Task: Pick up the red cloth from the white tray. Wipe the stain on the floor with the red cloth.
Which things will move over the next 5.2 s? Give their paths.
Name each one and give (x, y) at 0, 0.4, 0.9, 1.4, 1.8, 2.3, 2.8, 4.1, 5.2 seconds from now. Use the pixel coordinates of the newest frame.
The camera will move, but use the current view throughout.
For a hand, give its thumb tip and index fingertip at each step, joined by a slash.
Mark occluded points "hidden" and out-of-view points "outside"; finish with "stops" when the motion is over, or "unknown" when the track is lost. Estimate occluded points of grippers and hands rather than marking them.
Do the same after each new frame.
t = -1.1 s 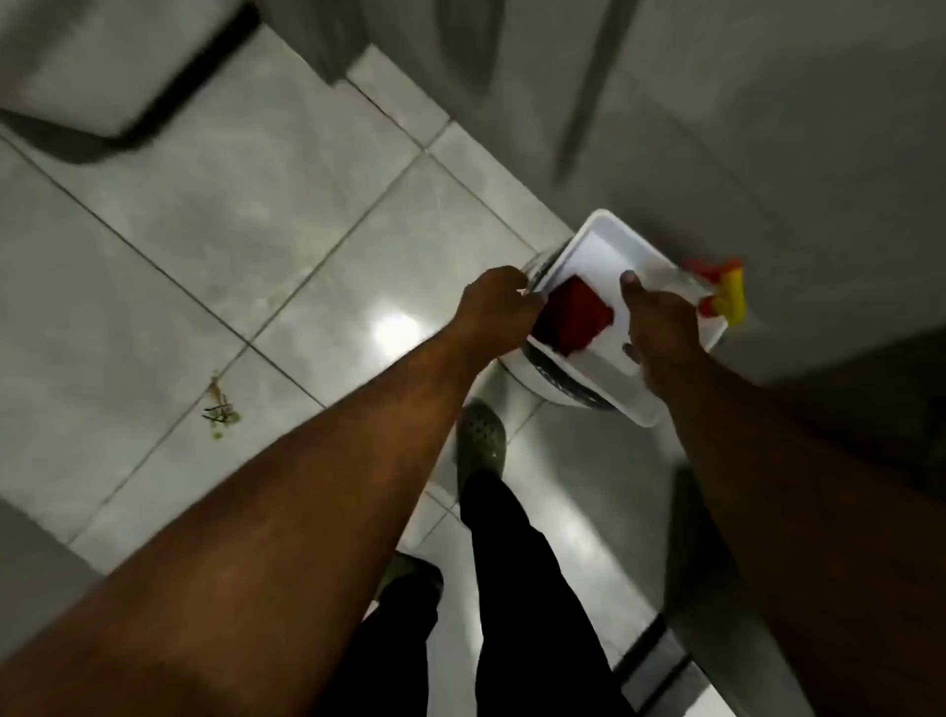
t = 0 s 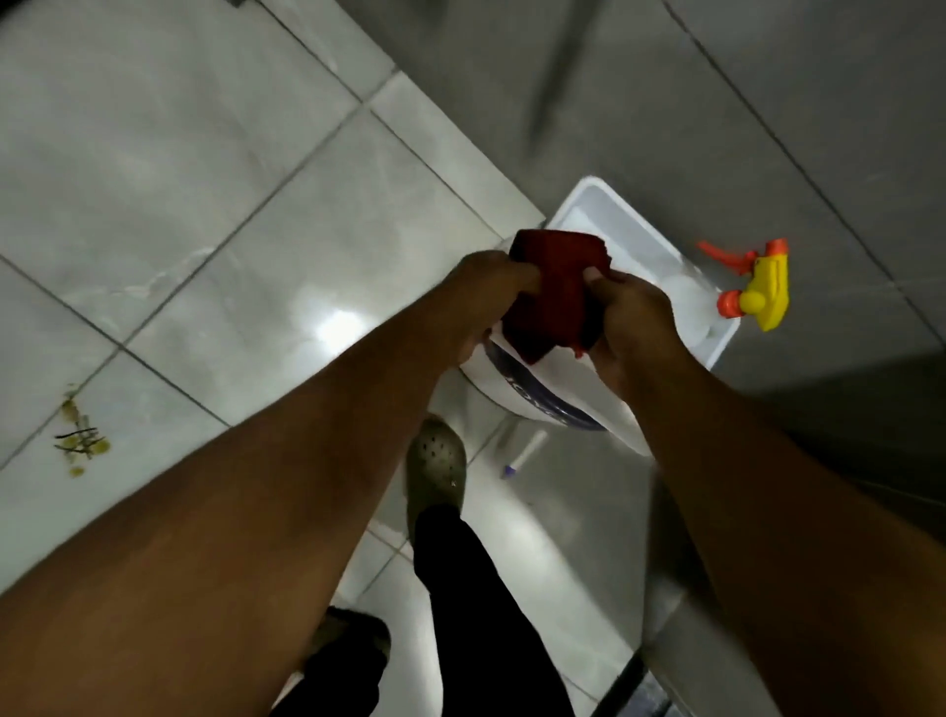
red cloth: (556, 290) (8, 448) outside (69, 440) (77, 432) (50, 440) (26, 445) outside (93, 416)
left hand: (535, 285)/(534, 280) outside outside (31, 476)/(14, 466) (41, 515)/outside (45, 528)/outside (41, 529)/outside (38, 530)/outside (42, 535)/outside
right hand: (591, 276)/(573, 270) (77, 388)/(53, 405) outside (81, 421)/(83, 400) (102, 458)/(79, 424) (80, 458)/(60, 429) (51, 462)/(31, 432) (24, 456)/outside (134, 432)/(104, 402)

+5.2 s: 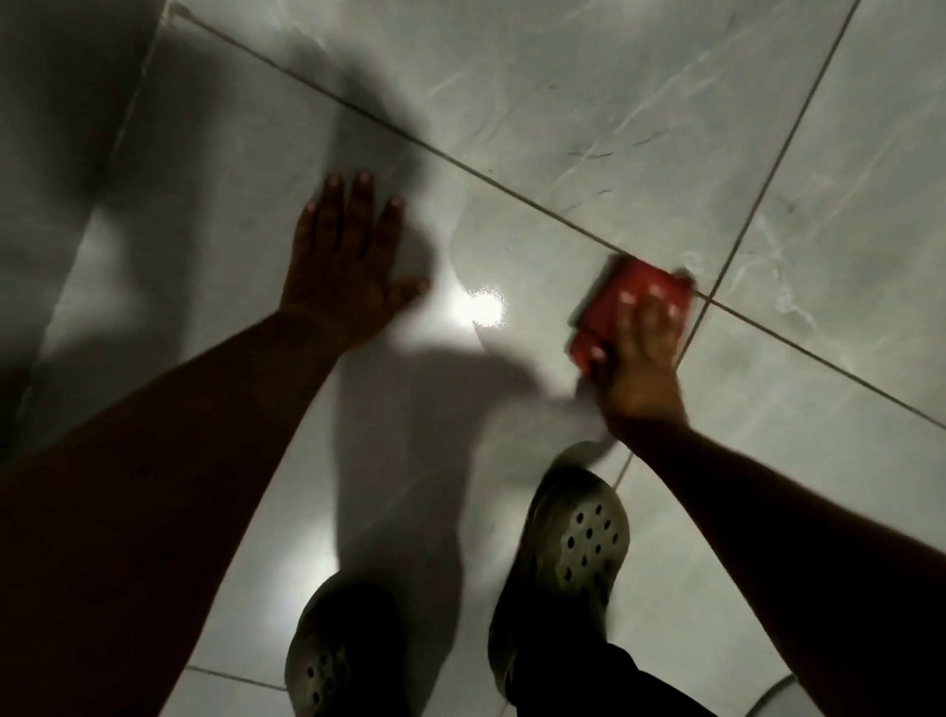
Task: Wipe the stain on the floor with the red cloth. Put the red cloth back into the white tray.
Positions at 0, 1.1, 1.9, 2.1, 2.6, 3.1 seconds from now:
red cloth: (633, 310) (654, 279) (551, 242) (603, 289) hidden outside
left hand: (421, 279)/(389, 199) (377, 317)/(346, 239) (535, 231)/(515, 230) (574, 296)/(571, 276) unknown
right hand: (597, 352)/(629, 301) (609, 277)/(666, 247) (559, 233)/(575, 248) (625, 286)/(633, 287) unknown

